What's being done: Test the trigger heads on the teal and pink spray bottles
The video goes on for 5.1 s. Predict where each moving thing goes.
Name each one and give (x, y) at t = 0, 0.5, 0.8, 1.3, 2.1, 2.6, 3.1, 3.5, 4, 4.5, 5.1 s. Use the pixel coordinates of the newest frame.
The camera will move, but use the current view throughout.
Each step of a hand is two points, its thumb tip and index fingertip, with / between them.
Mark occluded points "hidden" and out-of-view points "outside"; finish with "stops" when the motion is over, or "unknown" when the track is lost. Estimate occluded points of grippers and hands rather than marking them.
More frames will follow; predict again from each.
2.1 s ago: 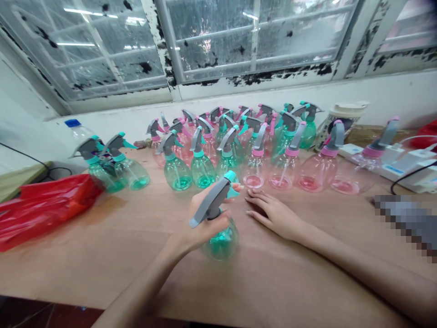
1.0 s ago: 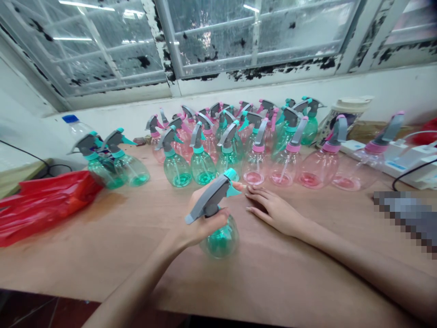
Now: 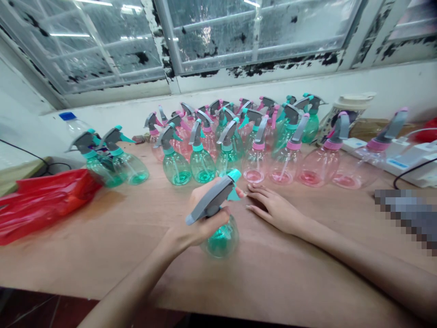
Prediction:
teal spray bottle with grey trigger head: (219, 219) (219, 218) (219, 219) (218, 219) (220, 221) (221, 223) (223, 219) (223, 220) (162, 219) (140, 181) (150, 165)
right hand: (249, 208)/(243, 195) (249, 208)/(243, 196) (249, 208)/(243, 196) (249, 208)/(243, 196) (249, 208)/(244, 195) (249, 208)/(244, 195) (249, 208)/(243, 196) (249, 208)/(243, 195) (248, 210)/(244, 198) (202, 193)/(202, 184) (167, 168)/(176, 150)

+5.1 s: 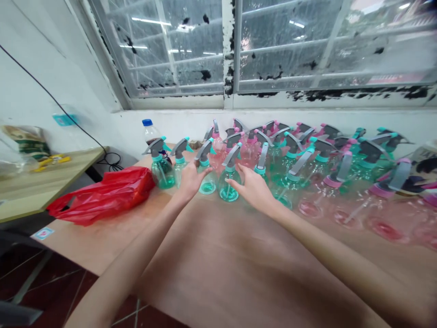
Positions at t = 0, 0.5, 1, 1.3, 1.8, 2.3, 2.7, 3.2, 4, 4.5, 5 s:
teal spray bottle with grey trigger head: (230, 178) (229, 179) (237, 226) (270, 257) (293, 266) (300, 256) (300, 255) (299, 253) (297, 248) (298, 250) (300, 252)
left hand: (213, 168)/(205, 162) (196, 190)/(190, 178) (252, 225)/(235, 187) (301, 242)/(287, 215) (305, 249)/(317, 221) (318, 247)/(329, 225) (314, 246)/(326, 224) (318, 246)/(321, 212) (305, 235)/(312, 225) (315, 241)/(319, 210) (321, 245)/(325, 212)
right hand: (228, 180)/(235, 163) (223, 182)/(233, 171) (233, 237)/(240, 212) (264, 279)/(270, 239) (322, 262)/(310, 235) (327, 257)/(313, 236) stops

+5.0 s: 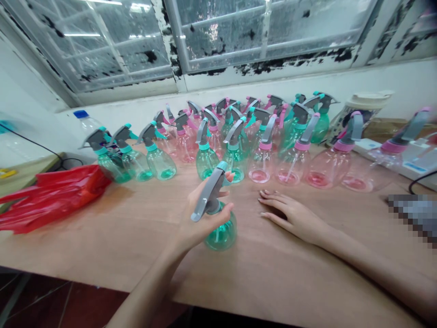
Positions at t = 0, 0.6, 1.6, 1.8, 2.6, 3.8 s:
left hand: (233, 203)/(235, 175) (230, 201)/(233, 189) (230, 205)/(233, 173) (230, 205)/(233, 175) (231, 204)/(237, 182) (231, 201)/(235, 187)

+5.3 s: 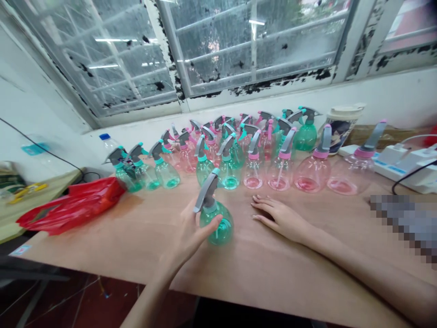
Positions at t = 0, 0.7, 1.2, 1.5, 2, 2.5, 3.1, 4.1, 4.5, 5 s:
teal spray bottle with grey trigger head: (215, 214) (174, 189) (183, 175) (185, 171) (184, 168) stops
teal spray bottle with grey trigger head: (204, 165) (204, 165) (204, 170) (204, 171) (199, 183) (201, 228) (206, 227) (211, 222) (211, 221) (213, 216)
left hand: (220, 214)/(215, 199) (177, 187)/(172, 186) (186, 173)/(178, 168) (189, 169)/(182, 163) (176, 181)/(167, 166) (210, 211)/(208, 191) (214, 210)/(219, 190) (219, 206)/(225, 185) stops
right hand: (255, 218)/(250, 206) (205, 177)/(207, 166) (195, 169)/(205, 156) (196, 169)/(205, 167) (191, 185)/(203, 178) (192, 244)/(203, 217) (252, 219)/(248, 209) stops

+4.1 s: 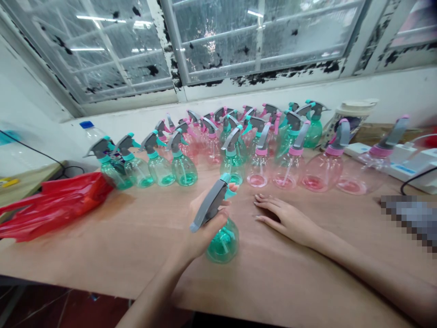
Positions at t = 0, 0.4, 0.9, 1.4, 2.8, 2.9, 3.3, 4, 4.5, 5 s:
left hand: (228, 209)/(234, 183) (228, 210)/(234, 182) (226, 206)/(230, 182) (226, 204)/(228, 185) (227, 204)/(230, 199) (227, 203)/(231, 193) (226, 202)/(229, 181) (226, 204)/(231, 185) (224, 202)/(229, 190) (225, 202)/(226, 184)

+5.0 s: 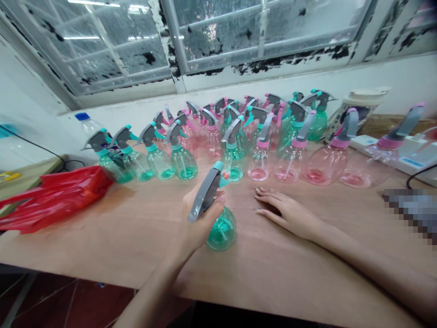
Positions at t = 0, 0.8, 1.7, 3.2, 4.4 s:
teal spray bottle with grey trigger head: (217, 213) (217, 214) (217, 219) (205, 160) (204, 155)
teal spray bottle with grey trigger head: (233, 155) (233, 155) (233, 155) (226, 151) (227, 186)
left hand: (224, 196)/(225, 177) (222, 198)/(227, 191) (230, 199)/(224, 183) (210, 161)/(200, 155) (222, 204)/(212, 181)
right hand: (260, 213)/(253, 199) (260, 213)/(253, 199) (259, 213)/(253, 199) (228, 159)/(236, 141) (229, 198)/(226, 177)

